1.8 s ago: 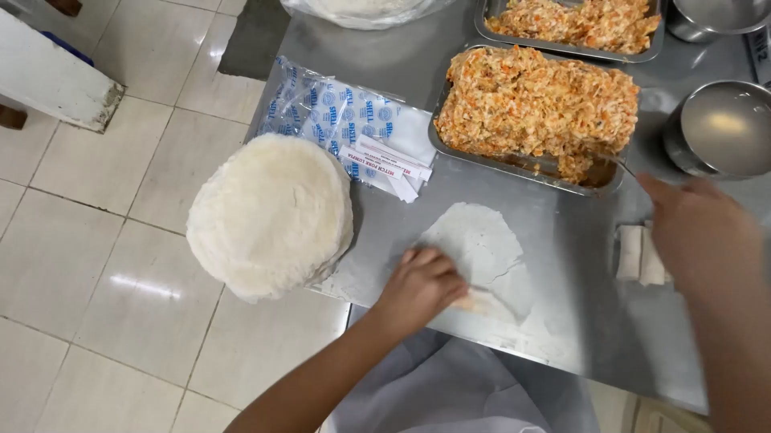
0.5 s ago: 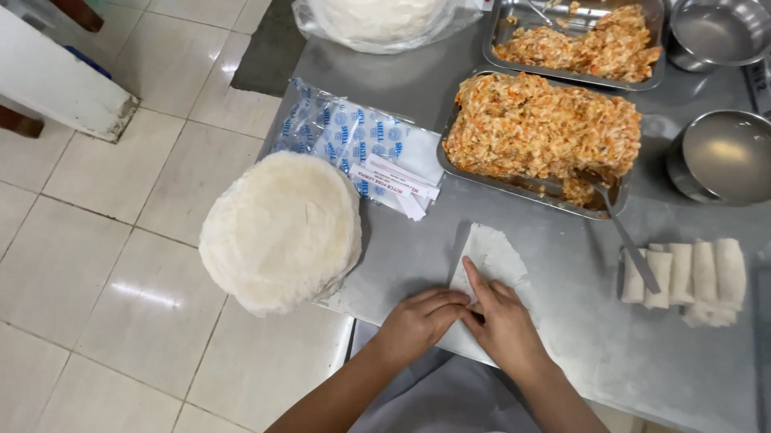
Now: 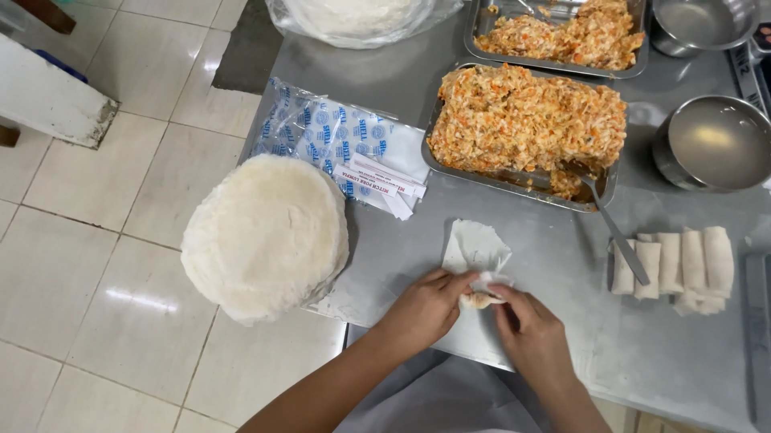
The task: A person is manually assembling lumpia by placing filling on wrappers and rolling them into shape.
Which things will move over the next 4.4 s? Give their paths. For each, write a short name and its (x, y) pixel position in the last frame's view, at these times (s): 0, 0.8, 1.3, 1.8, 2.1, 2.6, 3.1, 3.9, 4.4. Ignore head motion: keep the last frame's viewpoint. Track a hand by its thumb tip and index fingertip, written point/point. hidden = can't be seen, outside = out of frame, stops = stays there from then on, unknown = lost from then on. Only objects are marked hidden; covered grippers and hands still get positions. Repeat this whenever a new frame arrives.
lumpia roll: (477, 279) (473, 282) (474, 277) (472, 290) (474, 296) (471, 298) (466, 293) (490, 303) (487, 306)
left hand: (454, 302)/(479, 272) (431, 296)/(441, 287) (453, 304)/(474, 295) (460, 316)/(468, 311) (469, 328)/(480, 317) (466, 331)/(482, 323) (458, 324)/(481, 314) (494, 333)/(506, 319) (480, 331)/(489, 315)
right hand: (501, 305)/(492, 289) (493, 319)/(490, 303) (480, 312)/(474, 299) (487, 305)/(486, 306) (494, 295)/(500, 273) (483, 308)/(481, 294) (587, 208)/(580, 207) (502, 298)/(490, 243) (497, 324)/(492, 315)

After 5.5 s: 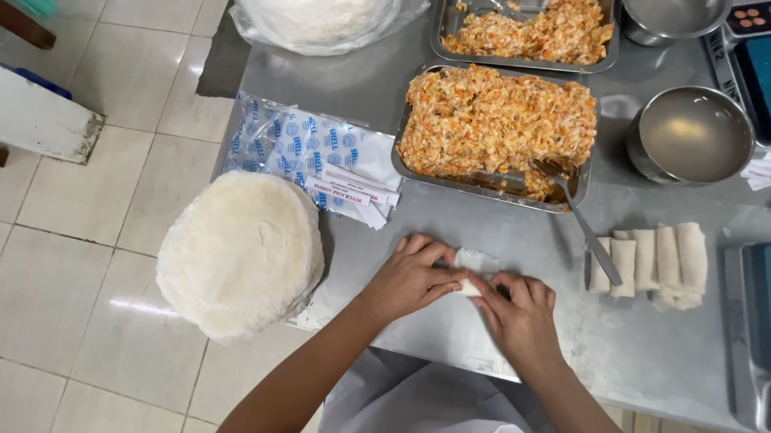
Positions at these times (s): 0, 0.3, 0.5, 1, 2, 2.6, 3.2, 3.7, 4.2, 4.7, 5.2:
lumpia roll: (470, 284) (474, 280) (475, 274) (477, 257) (649, 258) (643, 261) (643, 261) (643, 261) hidden hidden hidden
lumpia roll: hidden hidden hidden (696, 249) (696, 249) (731, 273) (500, 305) (516, 316) (517, 302) stops
pile of lumpia rolls: (651, 262) (651, 262) (651, 262) (651, 262) (651, 262) (651, 262) (651, 262) (651, 262) (657, 259) (643, 307) (652, 313)
digital scale with blue platform: (752, 325) (752, 325) (752, 325) (752, 325) (752, 325) (752, 325) (752, 325) (752, 325) (752, 325) (752, 325) outside
left hand: (458, 287)/(469, 275) (457, 283)/(463, 267) (461, 273)/(470, 264) (464, 260)/(471, 254) (402, 330)/(415, 313) (463, 350)/(478, 338) (461, 292)/(495, 279) (503, 324)/(537, 325) (607, 288)/(637, 239) (577, 319)/(635, 287) (584, 340)/(636, 296)
right hand: (474, 303)/(472, 277) (488, 294)/(487, 277) (495, 281)/(489, 265) (498, 269)/(484, 250) (633, 283)/(656, 263) (720, 294)/(741, 281) (702, 395)/(712, 380) outside (647, 297)/(683, 237) (610, 337)/(657, 288) outside

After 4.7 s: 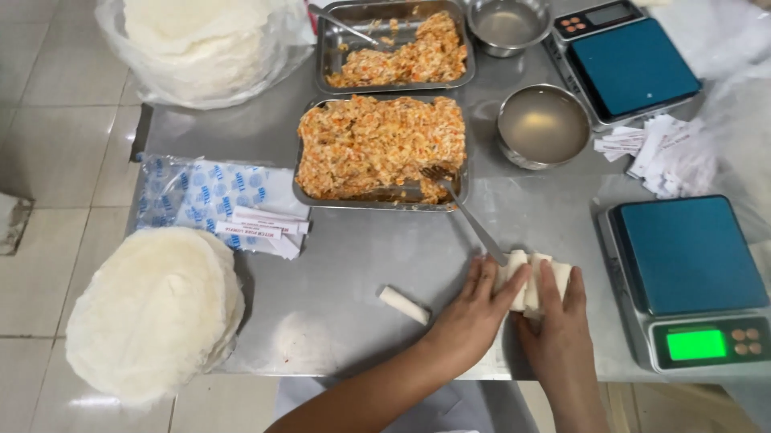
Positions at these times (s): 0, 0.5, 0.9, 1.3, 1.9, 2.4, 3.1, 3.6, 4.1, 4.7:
metal fork: (466, 214) (466, 214) (466, 214) (466, 214) (466, 214) (466, 214) (458, 193) (460, 213) stops
lumpia roll: (405, 304) (405, 304) (405, 304) (405, 304) (405, 304) (405, 304) (405, 304) (405, 304) (411, 309) (463, 298)
pile of lumpia rolls: (532, 283) (535, 286) (537, 289) (540, 286) (552, 264) (693, 214) (675, 225) stops
digital scale with blue platform: (687, 280) (690, 276) (660, 269) (656, 261) stops
left hand: (486, 307)/(521, 267) (496, 325)/(524, 275) (501, 324)/(521, 273) (493, 312)/(524, 267) (508, 292)/(549, 252) (638, 247)/(686, 204) (490, 240)/(511, 222) (466, 227)/(465, 234) (421, 324)/(428, 297) (454, 306)/(460, 285)
right hand: (520, 317)/(544, 263) (748, 322)/(743, 318) (685, 321)/(717, 324) (553, 335)/(599, 298) (547, 302)/(562, 261) (664, 261)/(702, 212) (442, 412)/(431, 400) (458, 400)/(442, 390) (608, 353)/(609, 344) (727, 230)/(752, 213)

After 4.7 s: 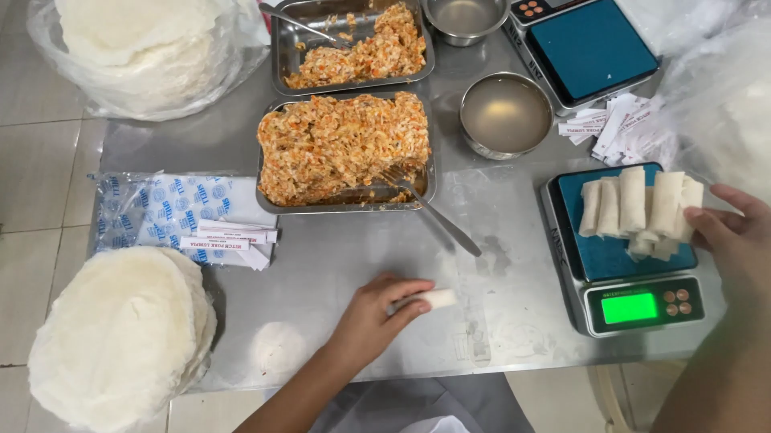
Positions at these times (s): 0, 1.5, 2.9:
lumpia roll: (429, 300) (647, 171) hidden
lumpia roll: hidden (562, 350) (330, 307)
pile of lumpia rolls: (641, 209) (641, 209) (630, 194)
left hand: (425, 306)/(431, 284) (604, 217)/(651, 211) (605, 219)/(637, 171)
right hand: (689, 209)/(712, 191) (549, 367)/(561, 338) (618, 232)/(647, 179)

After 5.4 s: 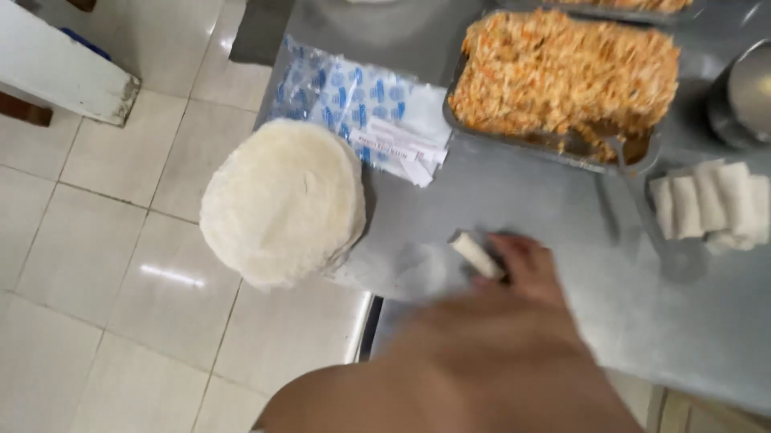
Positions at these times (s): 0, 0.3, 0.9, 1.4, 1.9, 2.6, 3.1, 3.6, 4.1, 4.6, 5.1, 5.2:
lumpia roll: (477, 255) (535, 249) (556, 236) (557, 233) (559, 232) (560, 233) (618, 246) stops
stack of printed paper labels: (401, 149) (401, 149) (417, 160) (414, 158) (381, 106) (362, 114) stops
clear plastic bag: hidden hidden hidden hidden hidden (414, 156) (487, 254) (469, 239) (555, 303) (468, 272) (471, 237) (471, 237)
left hand: (515, 347)/(530, 357) (320, 226)/(343, 215) (401, 163)/(427, 134) (401, 145)/(408, 140) (371, 108)/(374, 96) (430, 154)/(430, 153) (516, 313)/(516, 293) (502, 252)/(505, 247) (627, 409)/(632, 386) (528, 198)/(540, 171) (694, 201)/(726, 195) (715, 208)/(740, 193)
right hand: (499, 280)/(500, 243) (524, 256)/(533, 231) (562, 272)/(558, 262) (563, 270)/(557, 258) (567, 271)/(560, 258) (564, 264)/(558, 236) (534, 307)/(525, 305) (563, 299)/(551, 323) (581, 264)/(569, 233) (727, 231)/(759, 213) outside outside

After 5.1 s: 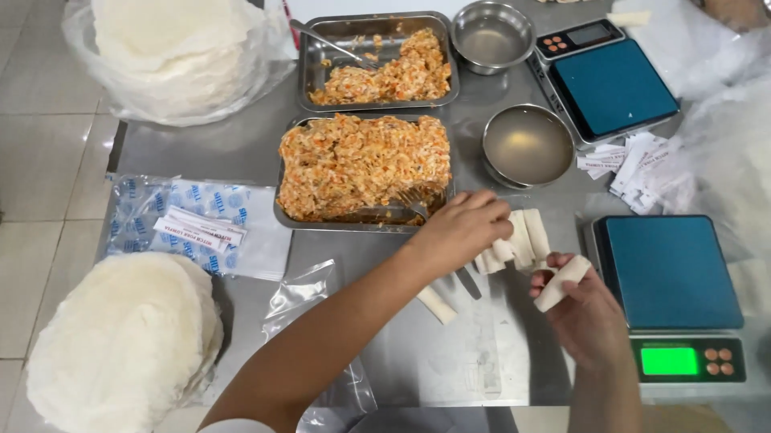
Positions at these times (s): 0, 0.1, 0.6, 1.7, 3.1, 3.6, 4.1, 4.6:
small bunch of lumpia rolls: (563, 283) (553, 294) (531, 322) (524, 409) (540, 328) (563, 328) (555, 328) (579, 340)
left hand: (484, 246)/(501, 238) (494, 251)/(505, 236) (503, 288)/(508, 255) (480, 321)/(493, 304) (512, 272)/(526, 267) (512, 257)/(527, 240) (521, 312)/(535, 307) (528, 249)/(535, 233)
right hand: (563, 281)/(558, 263) (558, 289)/(554, 273) (538, 311)/(522, 270) (521, 384)/(506, 356) (535, 316)/(533, 291) (559, 309)/(555, 288) (547, 319)/(554, 293) (581, 328)/(571, 305)

